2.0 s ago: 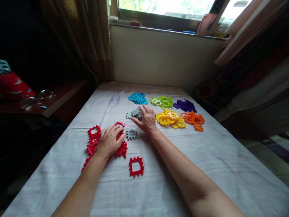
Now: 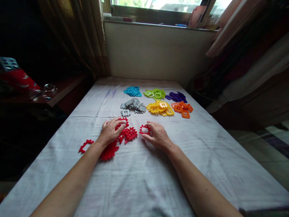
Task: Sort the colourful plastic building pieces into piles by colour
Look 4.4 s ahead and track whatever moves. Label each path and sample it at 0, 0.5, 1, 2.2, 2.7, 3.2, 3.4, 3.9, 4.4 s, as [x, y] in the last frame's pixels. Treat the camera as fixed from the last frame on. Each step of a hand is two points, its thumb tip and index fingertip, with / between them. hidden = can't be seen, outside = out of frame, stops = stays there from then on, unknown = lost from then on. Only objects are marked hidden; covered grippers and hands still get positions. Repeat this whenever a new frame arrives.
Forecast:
red square frame piece: [145, 130] [158, 126] [159, 125] [159, 125] hidden hidden hidden hidden hidden
red square frame piece: [86, 146] [89, 149] [100, 143] stops
red lattice piece: [130, 134] [130, 134] [137, 133] [141, 133] [158, 125] [156, 126] [156, 126] hidden hidden
red solid square piece: [108, 151] [108, 151] [108, 151] [108, 151] [108, 151] [108, 151] [106, 153] [142, 122] [158, 125]
left hand: [125, 126]/[125, 124] [92, 119]/[93, 119] [89, 112]/[99, 113] [83, 115]/[90, 113] stops
right hand: [143, 135]/[144, 127] [153, 128]/[156, 119] [136, 138]/[136, 127] [146, 134]/[148, 133] [163, 125]/[163, 126] [120, 156]/[119, 142] [109, 160]/[109, 147] [146, 124]/[144, 124] [164, 121]/[165, 123]

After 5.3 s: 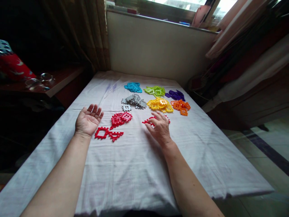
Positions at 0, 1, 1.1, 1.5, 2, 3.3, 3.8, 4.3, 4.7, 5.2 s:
red square frame piece: [102, 133] [102, 133] [102, 133] [102, 133] [102, 133] [152, 117] [153, 120] hidden hidden hidden
red triangle piece: [115, 136] [114, 137] [116, 136] [151, 118] [152, 122] hidden hidden hidden hidden hidden
red window square piece: [126, 117] [126, 117] [126, 117] [126, 117] [126, 117] [126, 117] [126, 117] [126, 117] [155, 115] [157, 120]
right hand: [145, 123]/[146, 123] [119, 140]/[118, 133] [119, 141]/[119, 137] [152, 122]/[152, 122] [153, 126]/[154, 125] [149, 121]/[155, 118] [149, 121]/[153, 116] [125, 120]/[128, 117] [154, 118]/[158, 113] [156, 119]/[158, 115]

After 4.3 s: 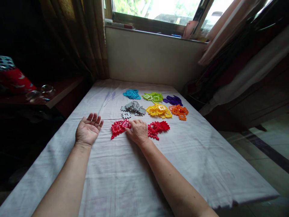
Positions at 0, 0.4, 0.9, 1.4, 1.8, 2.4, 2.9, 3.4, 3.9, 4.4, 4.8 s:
red window square piece: [126, 125] [155, 121] [157, 126] [158, 126] hidden hidden hidden hidden hidden hidden hidden
red arch frame piece: hidden [126, 124] [126, 124] [126, 125] [147, 123] hidden hidden hidden hidden hidden hidden
red lattice square piece: [117, 128] [117, 128] [117, 128] [117, 128] [117, 128] [117, 128] [115, 129] [158, 126] hidden hidden hidden
red triangle piece: [114, 135] [114, 135] [114, 135] [114, 135] [114, 135] [114, 135] [114, 135] [114, 135] [114, 135] [116, 134] [147, 127]
right hand: [125, 128]/[128, 124] [154, 124]/[158, 120] [156, 125]/[158, 121] [126, 129]/[126, 122] [145, 128]/[148, 120] [140, 129]/[141, 124] [112, 132]/[116, 129] [158, 127]/[163, 122] [146, 127]/[146, 124] [111, 140]/[118, 131] [141, 131]/[148, 121]

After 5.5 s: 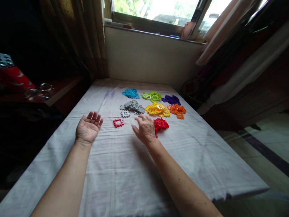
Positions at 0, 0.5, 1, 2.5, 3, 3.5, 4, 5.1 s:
red square frame piece: [118, 123] [133, 119] [152, 123] hidden hidden hidden hidden hidden
pile of red pieces: [160, 125] [160, 125] [152, 126] [187, 127] [187, 127] [187, 127] [187, 127] [126, 128]
left hand: [86, 115]/[91, 114] [85, 115]/[91, 113] [86, 116]/[91, 114] [111, 129]/[111, 128] [93, 131]/[89, 127] [83, 120]/[77, 121] [93, 110]/[91, 106] [95, 118]/[93, 114]
right hand: [133, 125]/[134, 119] [132, 122]/[133, 122] [145, 128]/[149, 117] [151, 138]/[148, 136] [152, 138]/[149, 135] [152, 133]/[151, 134] [155, 130]/[152, 131] [130, 114]/[131, 111]

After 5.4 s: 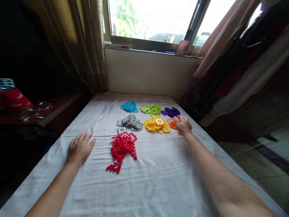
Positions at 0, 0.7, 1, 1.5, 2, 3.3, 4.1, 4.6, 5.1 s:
pile of orange pieces: [175, 124] [153, 123] [136, 130] [137, 131] [137, 131] [137, 131] [137, 131] [138, 138] [129, 146]
pile of yellow pieces: [157, 125] [146, 129] [130, 141] [129, 146] stops
pile of purple pieces: [171, 112] [171, 112] [171, 112] [170, 114] [144, 116] [136, 122] [142, 122] [134, 126] [116, 130]
pile of green pieces: [150, 110] [150, 110] [150, 110] [150, 110] [138, 110] [120, 119] [121, 124] [121, 122] [106, 130]
pile of grey pieces: [131, 123] [131, 123] [119, 122] [104, 133] stops
pile of blue pieces: [129, 107] [129, 107] [129, 107] [129, 107] [129, 107] [111, 111] stops
right hand: [175, 118]/[176, 117] [152, 122]/[152, 118] [138, 122]/[136, 116] [170, 108]/[173, 108] [141, 115]/[139, 112] [115, 116]/[113, 115] [127, 112]/[126, 114] [130, 116]/[131, 114] [113, 139]/[115, 125]

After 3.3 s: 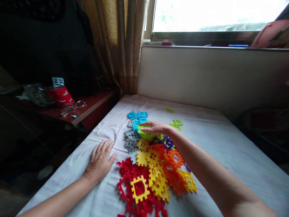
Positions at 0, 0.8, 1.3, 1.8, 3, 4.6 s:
pile of red pieces: [135, 187] [135, 187] [135, 187] [135, 187] [150, 163] [137, 192]
pile of orange pieces: [171, 164] [171, 164] [168, 168] [158, 188] [181, 173] [154, 166]
pile of yellow pieces: [156, 175] [156, 175] [156, 175] [156, 175] [168, 174] outside
pile of purple pieces: [168, 143] [178, 147] [164, 147] [144, 160] [168, 145] [153, 156]
pile of green pieces: [147, 133] [145, 136] [146, 134] [130, 151] [137, 140] [135, 142]
pile of blue pieces: [138, 119] [137, 120] [137, 120] [137, 120] [136, 120] [142, 128]
left hand: [114, 154]/[113, 143] [114, 155]/[114, 143] [116, 152]/[116, 140] [112, 152]/[119, 142] [137, 134]/[129, 120] [137, 153]/[137, 133]
right hand: [142, 129]/[139, 125] [156, 124]/[154, 125] [158, 130]/[160, 126] [137, 167]/[141, 143] [181, 158]/[188, 147] [174, 173]/[177, 149]

